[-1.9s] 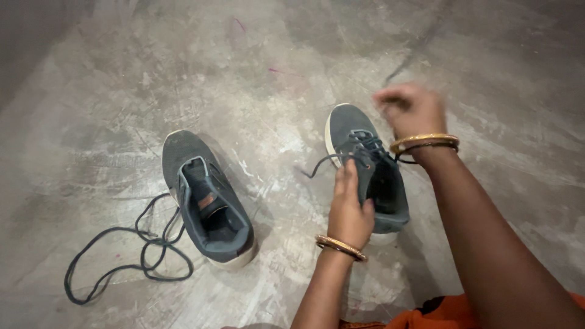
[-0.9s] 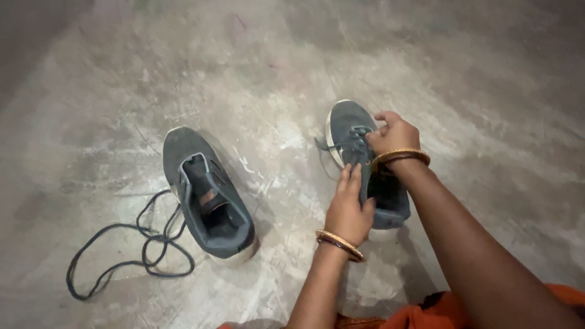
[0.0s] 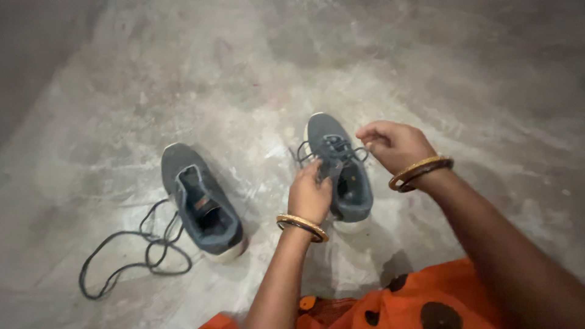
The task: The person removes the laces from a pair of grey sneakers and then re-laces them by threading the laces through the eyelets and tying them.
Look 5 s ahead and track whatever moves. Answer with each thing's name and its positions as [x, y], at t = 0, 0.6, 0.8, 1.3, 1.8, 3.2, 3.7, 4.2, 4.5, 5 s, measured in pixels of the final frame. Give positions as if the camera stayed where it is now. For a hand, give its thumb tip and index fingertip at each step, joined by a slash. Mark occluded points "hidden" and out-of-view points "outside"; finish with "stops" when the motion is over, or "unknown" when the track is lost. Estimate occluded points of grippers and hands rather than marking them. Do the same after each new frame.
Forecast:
grey sneaker with white sole: [337, 169] [348, 166] [351, 163] [350, 166] [353, 173] stops
dark grey shoelace: [338, 151] [344, 154] [345, 152] [347, 152] [351, 154] [347, 159] stops
left hand: [326, 180]/[319, 163] [339, 164]/[331, 165] [340, 160]/[332, 162] [331, 157]/[329, 152] [345, 149]/[348, 141] [349, 170]/[346, 168] [337, 161]/[328, 172] [349, 156]/[349, 161] [333, 158]/[333, 160] [324, 158]/[323, 157]
right hand: [369, 146]/[362, 138] [363, 170]/[351, 170] [364, 160]/[356, 155] [361, 145]/[355, 140] [348, 164]/[347, 161] [353, 171]/[352, 170] [354, 167]/[349, 157] [356, 169]/[358, 161] [359, 176]/[364, 171] [367, 182]/[373, 178]

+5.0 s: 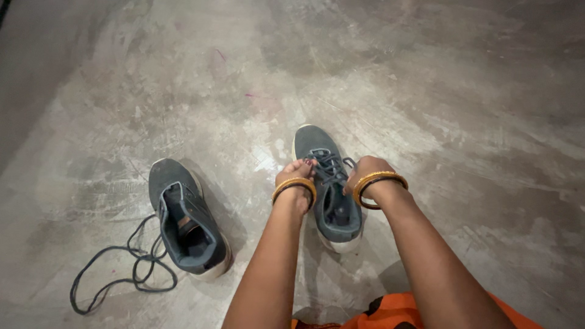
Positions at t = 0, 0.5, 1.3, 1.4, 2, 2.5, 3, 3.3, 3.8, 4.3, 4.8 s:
left hand: [310, 163]/[309, 161] [308, 160]/[304, 157] [317, 169]/[307, 156] [321, 173]/[314, 161] [324, 173]/[324, 169] [321, 175]/[321, 171] [335, 180]/[334, 179] [336, 181]/[334, 177] [334, 181]/[333, 170] [330, 176]/[328, 169] [330, 175]/[327, 170]
right hand: [349, 192]/[356, 186] [350, 189]/[365, 185] [326, 181]/[327, 171] [329, 181]/[329, 169] [331, 174]/[328, 169] [334, 178]/[332, 171] [339, 170]/[333, 169] [340, 177]/[338, 174] [341, 180]/[336, 171] [343, 180]/[330, 164] [340, 179]/[332, 170]

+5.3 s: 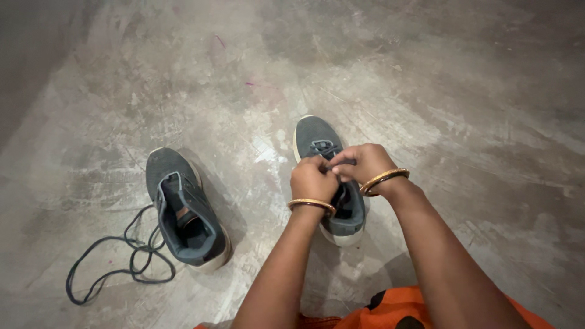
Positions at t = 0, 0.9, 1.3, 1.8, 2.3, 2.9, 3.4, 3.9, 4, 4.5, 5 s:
grey sneaker with orange tongue label: [186, 210] [186, 210] [186, 210] [186, 210] [186, 210] [186, 210] [186, 210] [178, 207] [178, 204] [243, 195] [245, 201]
left hand: [331, 168]/[327, 165] [323, 162]/[326, 163] [327, 166]/[332, 159] [324, 160]/[323, 158] [317, 160]/[314, 157] [318, 160]/[313, 157] [265, 175]/[259, 166] [229, 215]/[215, 212] [223, 215]/[219, 210] [267, 208]/[264, 196] [189, 219]/[190, 212]
right hand: [336, 171]/[330, 165] [338, 170]/[334, 160] [340, 170]/[336, 161] [336, 167]/[335, 156] [350, 190]/[350, 184] [349, 195]/[354, 189] [281, 194]/[273, 170] [253, 214]/[243, 188] [256, 216]/[243, 190] [270, 210]/[256, 193] [255, 203]/[247, 185]

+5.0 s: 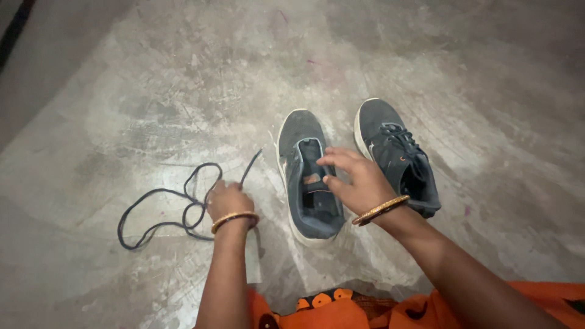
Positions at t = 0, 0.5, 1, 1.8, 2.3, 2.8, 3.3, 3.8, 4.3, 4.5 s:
dark grey shoelace: [183, 208] [189, 221] [201, 226] [223, 228] [261, 187] [316, 154] [330, 159] [331, 161] [340, 161] [341, 166]
left hand: [240, 191]/[240, 186] [274, 153]/[275, 149] [284, 159]/[280, 157] [301, 152]/[298, 154] [294, 151]/[288, 153] [308, 155]/[305, 153] [317, 159]/[314, 155] [328, 162]/[324, 158] [326, 157]/[322, 156] [300, 152]/[296, 151]
right hand: [328, 180]/[320, 162] [327, 175]/[319, 144] [368, 145]/[362, 130] [374, 146]/[368, 119] [370, 142]/[370, 129] [349, 158]/[348, 139] [341, 167]/[340, 141] [331, 174]/[330, 154] [340, 163]/[338, 153] [359, 154]/[360, 145]

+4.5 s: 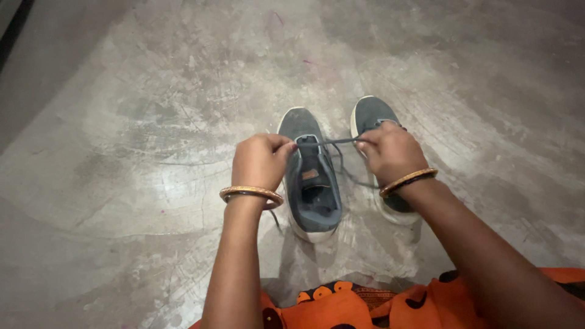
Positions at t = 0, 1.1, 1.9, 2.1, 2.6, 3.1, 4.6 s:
dark grey shoelace: [336, 155] [340, 170] [343, 167] [344, 171] [328, 168] [343, 175] [346, 181]
left hand: [297, 145]/[293, 145] [317, 151]/[314, 152] [311, 135]/[304, 132] [329, 149]/[331, 140] [263, 136]/[265, 141] [328, 151]/[321, 128] [324, 131]/[323, 132]
right hand: [353, 147]/[354, 138] [330, 157]/[333, 150] [354, 124]/[346, 122] [346, 130]/[341, 130] [387, 117]/[390, 116] [353, 135]/[347, 127] [329, 143]/[324, 126]

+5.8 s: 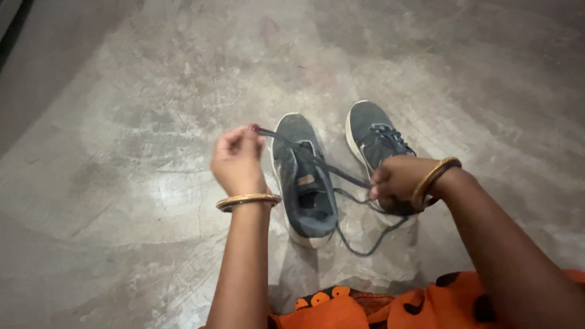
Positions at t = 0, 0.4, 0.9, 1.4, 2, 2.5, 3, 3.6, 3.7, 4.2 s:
grey sneaker with orange tongue label: [303, 179] [303, 179] [313, 180] [309, 181] [316, 180] [321, 179] [322, 179] [325, 184] stops
dark grey shoelace: [352, 190] [361, 201] [369, 223] [365, 236] [365, 225] [372, 225] [372, 226] [372, 229] stops
left hand: [250, 124]/[249, 126] [324, 138]/[321, 135] [329, 172]/[318, 164] [318, 161]/[319, 156] [331, 168]/[325, 155] [342, 169]/[330, 152] [329, 162]/[332, 159] [330, 161]/[332, 161] [328, 160]/[332, 164] [326, 161]/[327, 165]
right hand: [371, 191]/[378, 196] [334, 156]/[329, 141] [363, 153]/[358, 149] [334, 186]/[329, 185] [351, 157]/[346, 148] [347, 152]/[347, 146] [345, 156]/[339, 150] [341, 155]/[341, 153] [340, 154]/[336, 151] [339, 164]/[346, 156]

